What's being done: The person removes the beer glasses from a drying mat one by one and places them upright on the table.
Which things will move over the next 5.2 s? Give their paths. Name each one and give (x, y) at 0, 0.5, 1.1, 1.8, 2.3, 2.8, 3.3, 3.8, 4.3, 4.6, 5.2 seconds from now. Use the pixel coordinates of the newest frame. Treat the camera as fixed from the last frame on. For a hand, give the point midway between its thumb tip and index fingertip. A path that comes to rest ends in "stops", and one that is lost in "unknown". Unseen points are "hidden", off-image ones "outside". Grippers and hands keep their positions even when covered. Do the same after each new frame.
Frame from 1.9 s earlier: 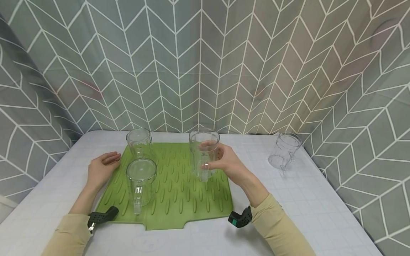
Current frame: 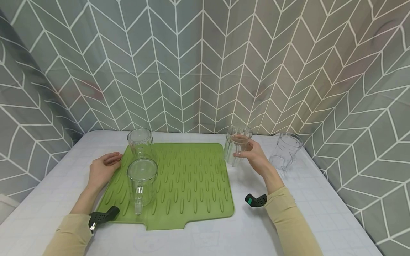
clear glass beer mug: (237, 145) (242, 148) (244, 151) (247, 152) (252, 152) (256, 152) stops
right hand: (232, 146) (238, 148) (242, 151) (245, 152) (250, 151) (256, 151) (256, 152) (258, 149) (266, 143) (267, 139) (270, 131)

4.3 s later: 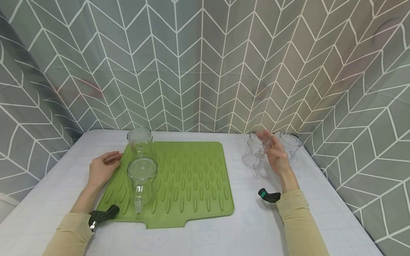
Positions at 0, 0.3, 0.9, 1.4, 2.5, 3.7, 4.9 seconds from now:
right hand: (265, 142) (267, 138) (270, 130) (261, 126) (214, 140) (169, 161) (140, 171)

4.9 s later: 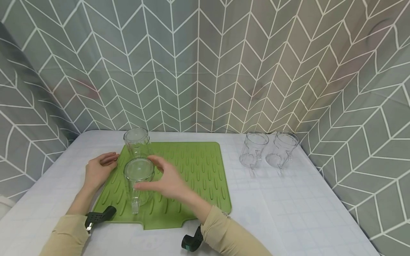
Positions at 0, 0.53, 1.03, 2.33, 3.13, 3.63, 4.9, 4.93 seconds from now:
clear glass beer mug: (140, 182) (139, 182) (139, 182) (142, 183) (148, 184) (153, 182) (162, 183) (162, 183)
right hand: (137, 172) (135, 173) (135, 174) (139, 174) (149, 174) (158, 174) (177, 182) (177, 182)

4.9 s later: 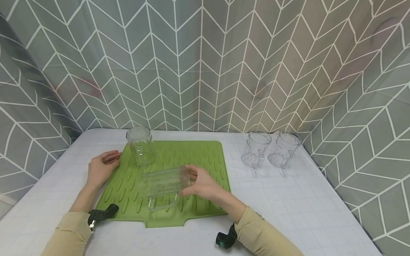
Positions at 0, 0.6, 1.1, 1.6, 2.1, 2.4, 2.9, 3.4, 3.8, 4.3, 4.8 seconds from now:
clear glass beer mug: (164, 182) (165, 182) (165, 179) (166, 173) (171, 161) (177, 155) (184, 150) stops
left hand: (113, 157) (114, 156) (114, 156) (114, 156) (114, 156) (114, 156) (114, 156) (115, 155) (112, 146) (110, 135) (121, 132)
right hand: (179, 181) (179, 182) (180, 179) (184, 172) (192, 162) (198, 157) (203, 152) stops

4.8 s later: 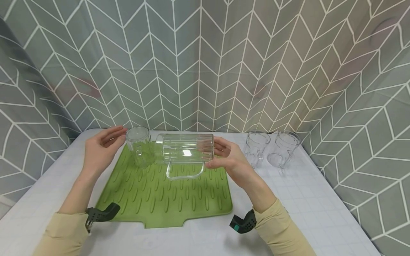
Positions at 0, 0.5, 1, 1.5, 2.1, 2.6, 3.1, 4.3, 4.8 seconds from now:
left hand: (119, 132) (140, 139) (158, 155) (162, 159) (162, 159) (160, 156) (160, 155) (155, 151) (159, 152)
right hand: (204, 151) (204, 151) (205, 151) (204, 151) (204, 151) (203, 150) (201, 150) (195, 157) (191, 160)

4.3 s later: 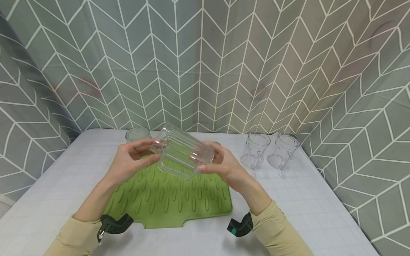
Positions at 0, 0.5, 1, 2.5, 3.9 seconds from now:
clear glass beer mug: (183, 148) (183, 150) (181, 151) (189, 161) (190, 163)
left hand: (156, 151) (160, 152) (164, 156) (173, 164) (175, 167)
right hand: (195, 157) (191, 160) (187, 164) (185, 167) (186, 167)

